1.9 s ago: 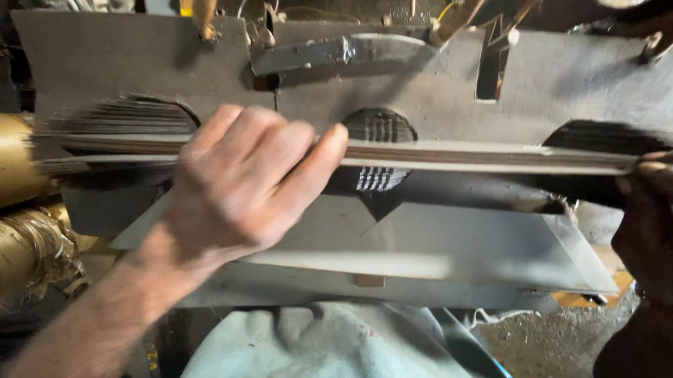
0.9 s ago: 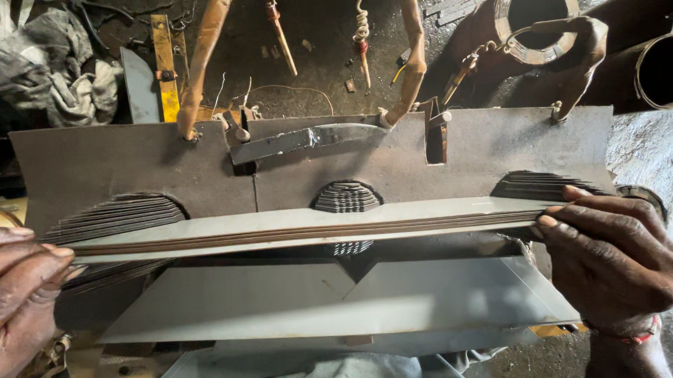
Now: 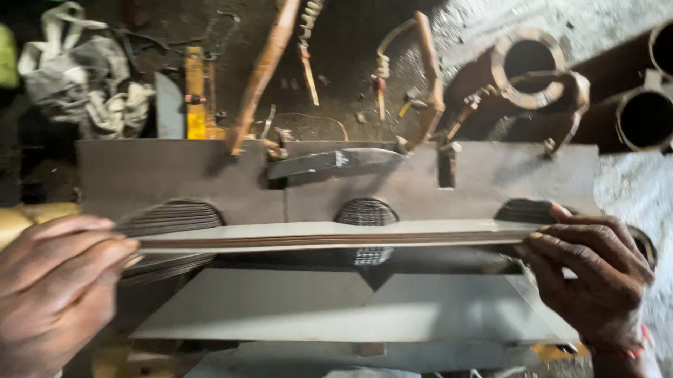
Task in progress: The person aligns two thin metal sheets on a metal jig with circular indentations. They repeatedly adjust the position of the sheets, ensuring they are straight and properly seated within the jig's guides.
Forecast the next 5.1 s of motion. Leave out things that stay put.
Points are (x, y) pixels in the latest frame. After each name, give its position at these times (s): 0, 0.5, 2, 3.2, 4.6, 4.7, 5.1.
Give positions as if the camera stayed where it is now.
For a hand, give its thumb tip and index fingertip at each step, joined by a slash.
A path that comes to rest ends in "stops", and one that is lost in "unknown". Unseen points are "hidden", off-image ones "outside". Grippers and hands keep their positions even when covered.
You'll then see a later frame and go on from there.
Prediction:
notched grey metal sheet: (347, 246) (343, 244) (357, 241) (369, 243) (360, 241) stops
left hand: (132, 253)/(129, 241) (120, 268)/(59, 252) (144, 262)/(122, 253) (131, 265)/(122, 256) (200, 248)/(206, 247) (190, 244)/(202, 241) (182, 245)/(191, 246)
right hand: (523, 235)/(524, 232) (283, 244)/(246, 233) (287, 235)/(260, 227) (291, 249)/(249, 237) (486, 242)/(472, 234) (528, 240)/(522, 240) (543, 240)/(537, 239)

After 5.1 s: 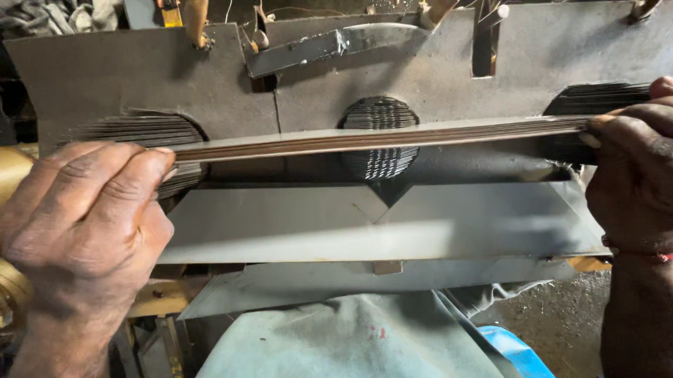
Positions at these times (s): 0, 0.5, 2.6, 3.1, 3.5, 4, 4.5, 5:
left hand: (149, 157)/(157, 156) (239, 148)/(245, 150) (126, 177)/(118, 162) (115, 181)/(126, 156) (129, 181)/(135, 170) (131, 182)/(133, 167) (116, 176)/(122, 148) (117, 167)/(117, 158)
right hand: (605, 133)/(598, 131) (575, 111)/(575, 95) unknown

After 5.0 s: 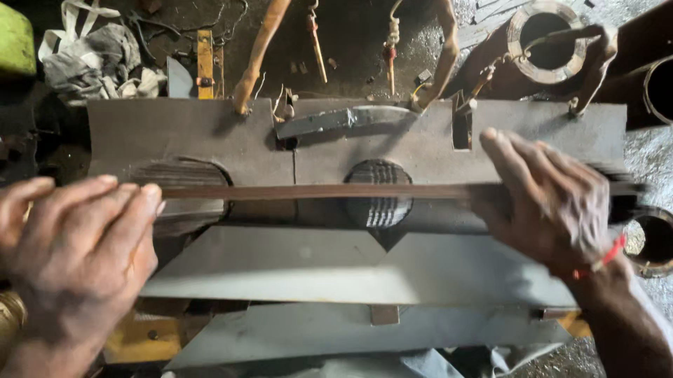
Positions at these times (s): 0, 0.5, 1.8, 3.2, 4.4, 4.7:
notched grey metal sheet: (373, 194) (376, 193) (376, 191) (377, 197) (374, 178) (374, 178)
left hand: (149, 206)/(152, 198) (128, 195)/(145, 193) (157, 203)/(155, 194) (175, 212)/(157, 202) (331, 290)/(328, 248) (351, 304)/(360, 244)
right hand: (465, 199)/(491, 131) (472, 197)/(424, 182) (462, 194)/(482, 130) (466, 193)/(505, 129) (409, 307)/(392, 235) (407, 305)/(383, 236)

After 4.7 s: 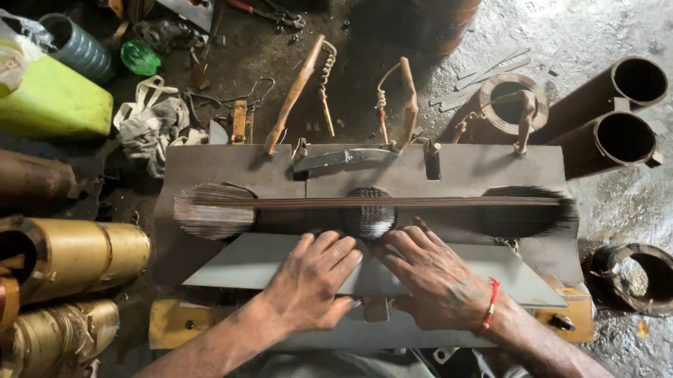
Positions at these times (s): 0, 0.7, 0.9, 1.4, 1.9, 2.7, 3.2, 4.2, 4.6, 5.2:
notched grey metal sheet: (370, 275) (365, 272) (355, 260) (284, 211) (280, 214) (344, 208) (347, 224) (355, 226) (354, 224) (354, 219)
left hand: (350, 307)/(356, 253) (266, 296)/(274, 286) (206, 275)/(207, 259) (201, 234)/(147, 207) (206, 238)/(165, 212) (196, 235)/(163, 209) (151, 218)/(175, 208) (172, 228)/(155, 209) (173, 225)/(156, 205) (176, 218)/(146, 194)
right hand: (397, 307)/(375, 246) (454, 300)/(428, 264) (443, 282)/(427, 252) (321, 227)/(306, 202) (307, 233)/(297, 203) (278, 225)/(257, 183) (417, 230)/(417, 212) (451, 227)/(454, 207) (421, 221)/(419, 198) (472, 220)/(445, 216)

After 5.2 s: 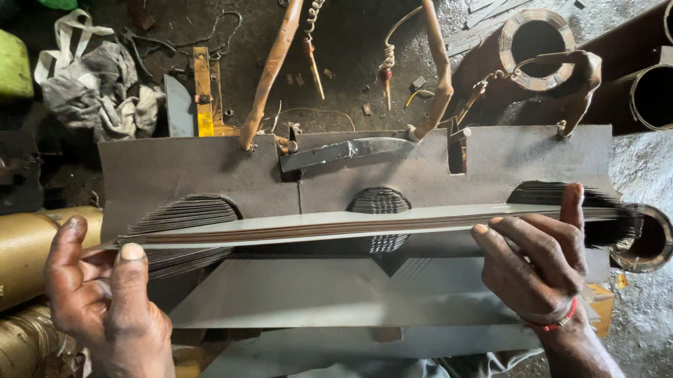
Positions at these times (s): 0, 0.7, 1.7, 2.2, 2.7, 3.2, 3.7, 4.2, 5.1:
notched grey metal sheet: (363, 234) (368, 229) (375, 227) (383, 210) stops
notched grey metal sheet: (384, 296) (384, 296) (384, 296) (384, 296) (389, 260) (393, 260) (387, 276) (393, 295) (392, 323)
left hand: (132, 253)/(83, 223) (159, 242)/(104, 212) (250, 240)/(249, 237) (212, 325)/(175, 308) (201, 331)/(164, 319) (214, 325)/(163, 311) (198, 330)/(162, 314) (237, 324)/(227, 294) (342, 373)/(344, 350)
right hand: (505, 231)/(477, 231) (513, 233)/(485, 228) (544, 223)/(529, 219) (462, 307)/(467, 278) (469, 251)/(461, 223) (475, 242)/(464, 222) (454, 284)/(458, 250) (451, 322)/(455, 278) (463, 357)/(451, 304)

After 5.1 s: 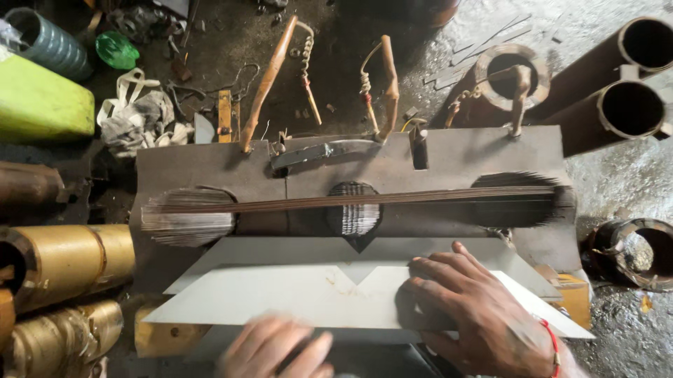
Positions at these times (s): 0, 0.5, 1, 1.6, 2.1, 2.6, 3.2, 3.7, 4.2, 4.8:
notched grey metal sheet: (357, 301) (355, 271) (388, 213) (403, 225) (432, 225) (447, 225) (373, 217) (348, 216) (357, 223) (354, 240)
left hand: (312, 349)/(314, 327) (275, 290)/(288, 270) (380, 262)/(412, 234) (450, 224)/(477, 205) (458, 226)/(483, 207) (460, 231)/(482, 210) (445, 211)/(477, 186) (285, 233)/(294, 219) (321, 218)/(324, 211) (311, 215)/(315, 201)
right hand: (424, 334)/(408, 280) (541, 302)/(529, 286) (554, 253)/(568, 238) (536, 249)/(559, 220) (533, 250)/(559, 223) (534, 249)/(553, 219) (565, 231)/(585, 219) (576, 193)/(581, 194) (581, 220)/(586, 211) (573, 236)/(568, 234)

